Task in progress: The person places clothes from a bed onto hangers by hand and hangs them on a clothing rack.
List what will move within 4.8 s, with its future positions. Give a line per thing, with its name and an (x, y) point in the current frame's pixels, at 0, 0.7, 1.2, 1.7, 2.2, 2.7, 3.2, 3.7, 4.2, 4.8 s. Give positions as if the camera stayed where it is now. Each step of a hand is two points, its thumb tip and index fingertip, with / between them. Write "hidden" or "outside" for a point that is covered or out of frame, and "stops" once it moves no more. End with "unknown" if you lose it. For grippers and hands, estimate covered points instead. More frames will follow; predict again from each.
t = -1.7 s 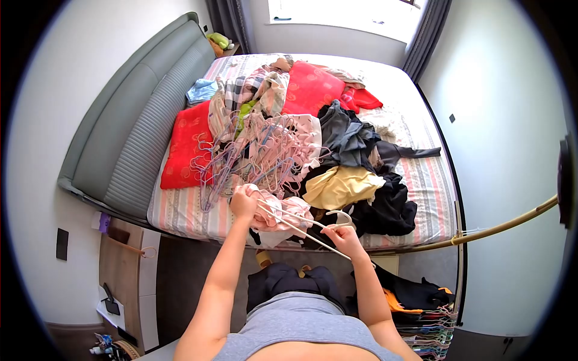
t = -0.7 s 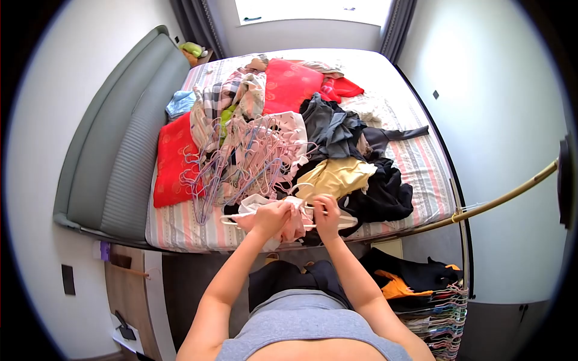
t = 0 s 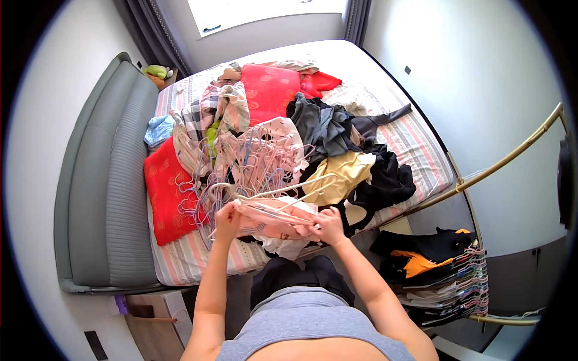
pink patterned garment: (278, 219) (289, 216) (308, 234) (354, 277) (384, 273) (421, 239) (443, 240) (436, 245) stops
white plastic hanger: (275, 194) (263, 204) (330, 229) (402, 275) (416, 260) (455, 240) (465, 245) (465, 248) stops
black top with cream pads: (356, 215) (356, 215) (356, 215) (356, 215) (356, 215) (356, 215) (356, 215) (356, 215) (356, 215) (367, 203)
left hand: (239, 208)/(238, 208) (251, 212)/(250, 209) (265, 196)/(262, 198) (335, 251)/(330, 247) (403, 273)/(404, 268) (441, 245)/(443, 242) (459, 247)/(465, 244) (444, 246)/(445, 244) (370, 212)/(369, 206) (364, 192)/(363, 194)
right hand: (310, 227)/(316, 224) (291, 228)/(289, 210) (347, 241)/(347, 244) (411, 286)/(405, 291) (404, 277)/(400, 277) (451, 243)/(447, 242) (463, 245)/(461, 243) (451, 245)/(446, 254) (408, 217)/(407, 225) (377, 203)/(386, 189)

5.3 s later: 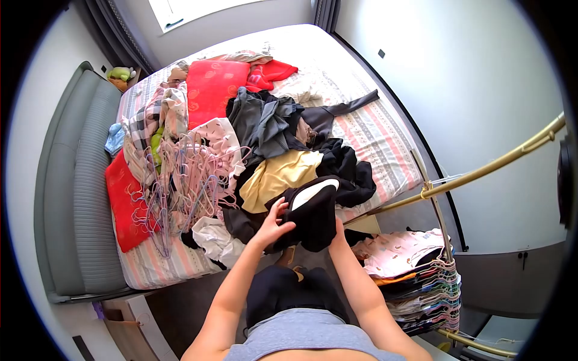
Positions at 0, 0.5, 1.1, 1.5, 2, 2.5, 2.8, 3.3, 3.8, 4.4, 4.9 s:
black top with cream pads: (309, 213) (286, 256) (192, 262) (157, 266) (160, 258) (152, 259) (149, 267) (158, 256) (165, 231) (171, 197) (198, 188)
pink plastic hanger: hidden hidden hidden hidden hidden (158, 211) (146, 213) (180, 198) (211, 170) (227, 173) (221, 161)
purple wire hanger: hidden hidden hidden hidden (176, 221) (176, 221) (169, 220) (192, 201) (222, 165) (232, 168) (233, 159)
left hand: (294, 225)/(282, 198) (268, 255)/(271, 245) (147, 280)/(143, 269) (122, 271)/(123, 267) (134, 265)/(135, 260) (135, 269)/(136, 264) (126, 278)/(126, 272) (136, 256)/(136, 251) (151, 217)/(151, 211) (153, 187)/(156, 180) (173, 190)/(175, 183)
right hand: (328, 208)/(317, 204) (307, 245)/(318, 233) (239, 255)/(242, 246) (168, 235)/(173, 231) (153, 240)/(154, 239) (146, 233)/(151, 232) (135, 227)/(135, 225) (181, 217)/(186, 212) (216, 168)/(218, 176) (241, 180)/(251, 175) (236, 161)/(238, 161)

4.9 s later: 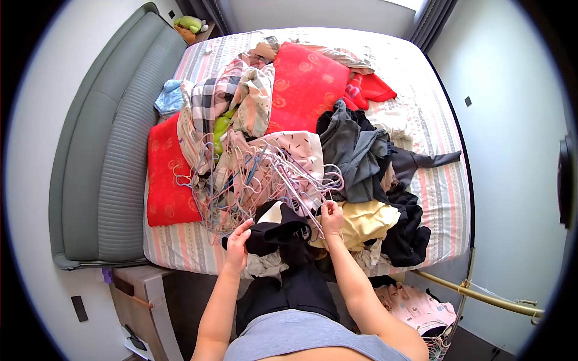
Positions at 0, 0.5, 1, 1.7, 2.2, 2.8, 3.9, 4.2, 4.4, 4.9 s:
black top with cream pads: (276, 230) (266, 237) (266, 242) (234, 248) (226, 273) (211, 281) (303, 321) (333, 321) (357, 318) (389, 312)
pink plastic hanger: (303, 191) (299, 185) (291, 204) (264, 276) (206, 291) (184, 303) outside outside (374, 353) (426, 337)
left hand: (249, 231)/(252, 220) (231, 242)/(232, 230) (236, 247)/(235, 235) (202, 266)/(201, 250) (186, 291)/(185, 287) (159, 309)/(159, 307) (295, 338)/(296, 336) (344, 341)/(346, 339) (362, 331)/(371, 324) (413, 331)/(420, 325)
right hand: (323, 205)/(326, 204) (295, 201)/(295, 201) (314, 210)/(311, 212) (267, 271)/(274, 274) (252, 304)/(255, 303) (238, 283)/(238, 286) outside/(337, 360) outside (371, 360)/(368, 357) (421, 335)/(422, 331)

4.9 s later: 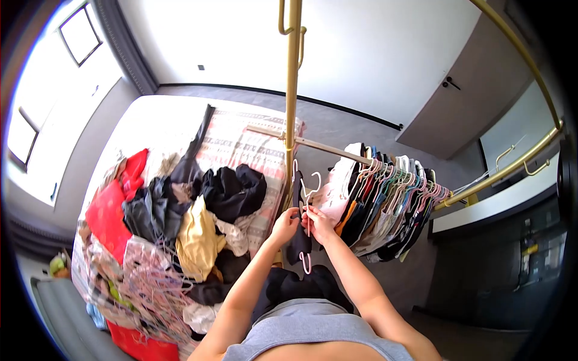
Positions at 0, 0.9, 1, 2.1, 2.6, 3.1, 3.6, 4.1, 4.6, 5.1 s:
black top with cream pads: (300, 230) (335, 187) stops
pink plastic hanger: (307, 208) (358, 170) (358, 169) (351, 179) (351, 179) (351, 179) (351, 179) hidden hidden hidden
yellow top: (199, 239) (199, 239) (199, 239) (198, 236) (199, 237) (194, 230) (225, 253) (192, 307) (190, 310) (168, 303)
left hand: (298, 220)/(297, 209) (335, 189)/(333, 180) (335, 189)/(333, 181) (197, 250)/(193, 253) (195, 246)/(194, 251) (185, 228)/(187, 222) (210, 264)/(211, 260) (164, 318)/(159, 315) (161, 327)/(160, 323) (149, 310)/(152, 309)
right hand: (308, 212)/(304, 209) (346, 180)/(346, 178) (346, 181)/(347, 180) (228, 223)/(227, 223) (228, 234)/(226, 235) (216, 236)/(208, 224) (203, 232)/(200, 237) (204, 306)/(206, 302) (191, 286)/(193, 286) (183, 254)/(183, 242)

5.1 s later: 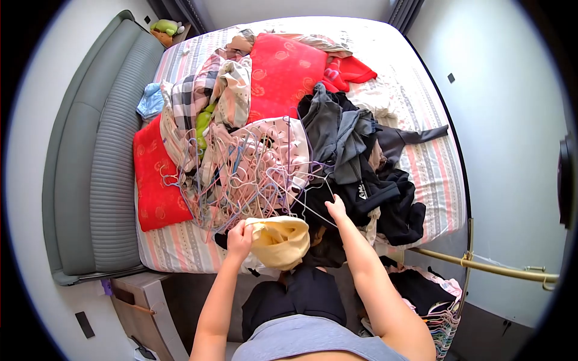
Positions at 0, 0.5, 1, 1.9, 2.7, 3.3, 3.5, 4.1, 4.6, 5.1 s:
yellow top: (278, 241) (276, 241) (274, 243) (274, 251) (253, 249) (267, 242) (271, 240) (277, 253) (335, 260) (378, 292)
thin white wire hanger: (316, 199) (313, 211) (281, 213) (267, 269) (284, 245) (261, 249) (261, 247) (275, 266) (383, 277) (422, 299)
left hand: (251, 225)/(252, 224) (246, 223)/(244, 218) (239, 237)/(238, 234) (245, 257)/(245, 250) (216, 275)/(213, 272) (199, 273)/(197, 271) (198, 271)/(196, 269) (229, 257)/(232, 251) (334, 272)/(344, 266) (417, 305)/(423, 304)
right hand: (325, 202)/(335, 192) (322, 220)/(320, 222) (301, 232)/(301, 223) (293, 281)/(289, 272) (261, 243)/(261, 235) (317, 230)/(319, 224) (326, 233)/(329, 225) (292, 286)/(291, 283) (377, 311)/(373, 307) (415, 316)/(414, 311)

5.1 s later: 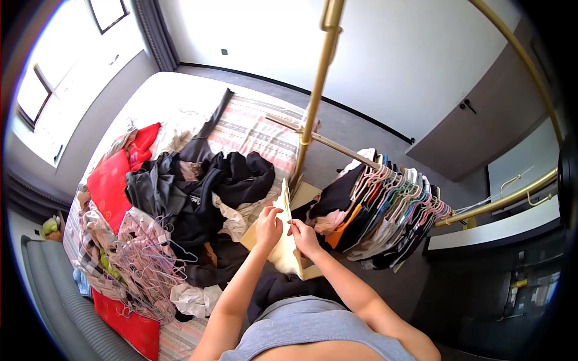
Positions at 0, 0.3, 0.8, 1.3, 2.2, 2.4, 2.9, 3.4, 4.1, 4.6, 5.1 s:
yellow top: (284, 239) (310, 214) (332, 189) (338, 192) stops
thin white wire hanger: (288, 208) (313, 184) (355, 174) (362, 178) (362, 178) (362, 178) (362, 178) hidden hidden hidden hidden
dark brown top: (217, 266) (217, 266) (217, 266) (217, 266) (217, 266) (212, 266) (181, 257) (188, 242) (194, 281) (163, 309) (163, 301)
left hand: (277, 218)/(281, 211) (314, 204)/(319, 199) (344, 178)/(350, 172) (317, 190)/(321, 184) (205, 285)/(199, 289) (201, 276)/(201, 280) (164, 252)/(165, 252) (188, 261)/(182, 255) (173, 302)/(171, 301) (137, 327)/(138, 323) (144, 305)/(148, 306)
right hand: (292, 225)/(290, 222) (321, 201)/(318, 197) (348, 178)/(349, 176) (343, 188)/(349, 179) (224, 255)/(221, 255) (216, 267)/(215, 266) (179, 254)/(178, 246) (183, 216)/(169, 222) (203, 254)/(206, 250) (170, 271)/(176, 276) (175, 259)/(175, 259)

